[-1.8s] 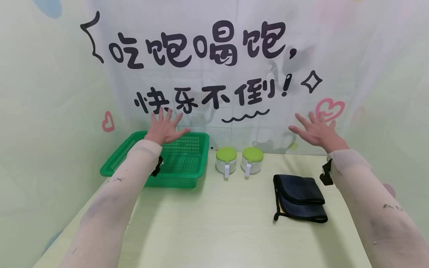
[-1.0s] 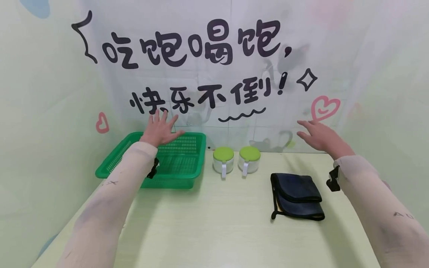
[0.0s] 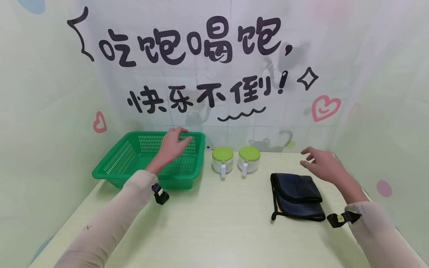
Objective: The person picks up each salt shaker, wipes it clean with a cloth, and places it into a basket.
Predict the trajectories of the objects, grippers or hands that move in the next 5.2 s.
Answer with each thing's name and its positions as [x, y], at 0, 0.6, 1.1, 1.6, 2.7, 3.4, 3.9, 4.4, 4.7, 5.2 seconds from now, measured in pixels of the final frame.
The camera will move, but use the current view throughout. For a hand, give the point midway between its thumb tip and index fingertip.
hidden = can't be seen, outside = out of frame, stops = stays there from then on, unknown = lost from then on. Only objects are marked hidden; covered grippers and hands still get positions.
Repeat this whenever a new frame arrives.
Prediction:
dark blue cloth: [296, 196] [296, 196] [296, 196] [298, 195] [293, 196] [293, 195] [295, 190] [305, 177] [307, 174] [307, 173]
left hand: [184, 135] [207, 150] [227, 161] [236, 165] [243, 167] stops
right hand: [294, 158] [302, 172] [306, 179] [304, 183] [292, 178] [287, 177] [289, 169] [300, 152] [302, 149] [303, 148]

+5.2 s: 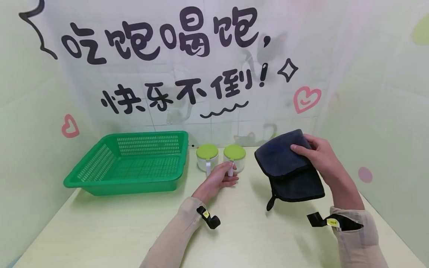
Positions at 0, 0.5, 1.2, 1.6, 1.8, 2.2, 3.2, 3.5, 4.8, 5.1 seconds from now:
dark blue cloth: [289, 167] [288, 167] [289, 167] [287, 170] [284, 174] [269, 174] [264, 184] [260, 185] [262, 197] [258, 190]
salt shaker with green lid: [235, 158] [235, 158] [242, 151] [241, 153] [237, 153] stops
left hand: [228, 166] [228, 165] [233, 160] [230, 162] [226, 162] [222, 162] [219, 164] [220, 163] stops
right hand: [285, 142] [284, 142] [284, 142] [279, 147] [274, 152] [263, 161] [250, 162] [243, 162] [238, 174] [235, 169]

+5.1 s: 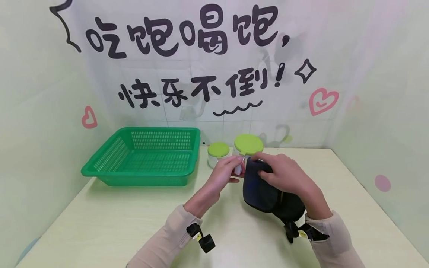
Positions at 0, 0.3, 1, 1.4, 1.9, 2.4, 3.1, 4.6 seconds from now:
dark blue cloth: [271, 191] [272, 195] [273, 198] [270, 190] [270, 195] [273, 199] [271, 192] [272, 192]

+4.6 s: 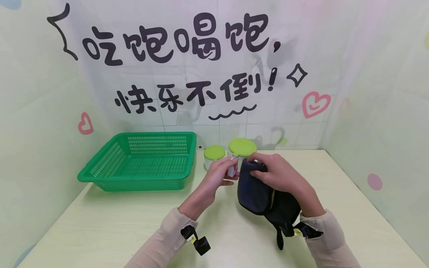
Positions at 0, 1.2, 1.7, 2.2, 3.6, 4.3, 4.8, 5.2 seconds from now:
dark blue cloth: [266, 193] [266, 194] [267, 197] [269, 201] [269, 200] [267, 195] stops
right hand: [243, 168] [242, 168] [242, 171] [242, 177] [242, 176] [242, 168] stops

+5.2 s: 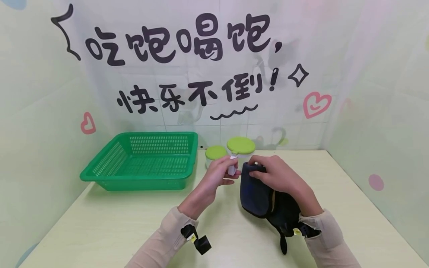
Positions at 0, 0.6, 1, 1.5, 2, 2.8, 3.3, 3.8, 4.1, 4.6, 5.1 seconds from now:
dark blue cloth: [268, 196] [267, 193] [269, 198] [267, 193] [269, 196] [269, 194] [272, 199] [273, 195] [273, 193] [274, 190] [271, 188]
right hand: [243, 170] [244, 167] [243, 173] [244, 167] [245, 171] [245, 167] [246, 174] [247, 170] [248, 167] [251, 163] [249, 163]

